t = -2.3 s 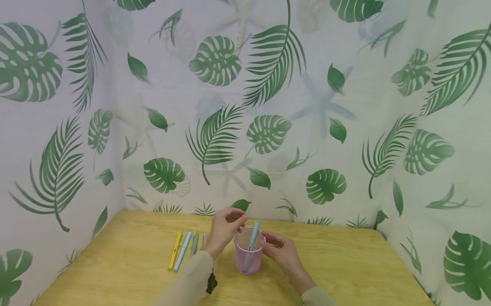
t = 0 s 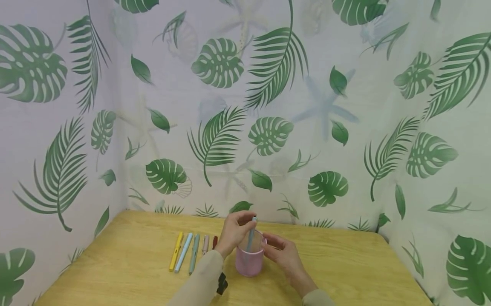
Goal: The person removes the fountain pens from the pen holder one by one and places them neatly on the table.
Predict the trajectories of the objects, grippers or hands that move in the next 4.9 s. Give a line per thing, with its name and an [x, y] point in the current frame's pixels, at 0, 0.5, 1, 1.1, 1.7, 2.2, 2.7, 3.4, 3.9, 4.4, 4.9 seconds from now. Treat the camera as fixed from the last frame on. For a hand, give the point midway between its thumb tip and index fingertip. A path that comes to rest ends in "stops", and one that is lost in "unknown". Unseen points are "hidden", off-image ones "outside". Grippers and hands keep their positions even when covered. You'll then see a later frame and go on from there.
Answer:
light blue fountain pen: [250, 241] [250, 235] [248, 228] [247, 227] [240, 224] [229, 229] [214, 235] [205, 234] [195, 236] [187, 236] [180, 237]
left hand: [263, 212] [262, 207] [255, 198] [254, 197] [247, 194] [241, 198] [229, 204] [220, 206] [212, 206] [205, 208] [198, 210]

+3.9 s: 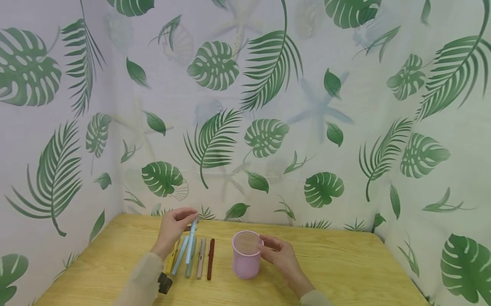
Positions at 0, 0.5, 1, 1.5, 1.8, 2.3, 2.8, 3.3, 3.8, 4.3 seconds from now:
light blue fountain pen: [192, 239] [184, 238] [177, 239] [174, 240] [173, 242] [166, 244] [164, 245] [163, 248] [164, 251] [163, 253]
left hand: [209, 208] [202, 210] [195, 213] [192, 214] [191, 216] [185, 220] [184, 221] [183, 227] [182, 232] [181, 235]

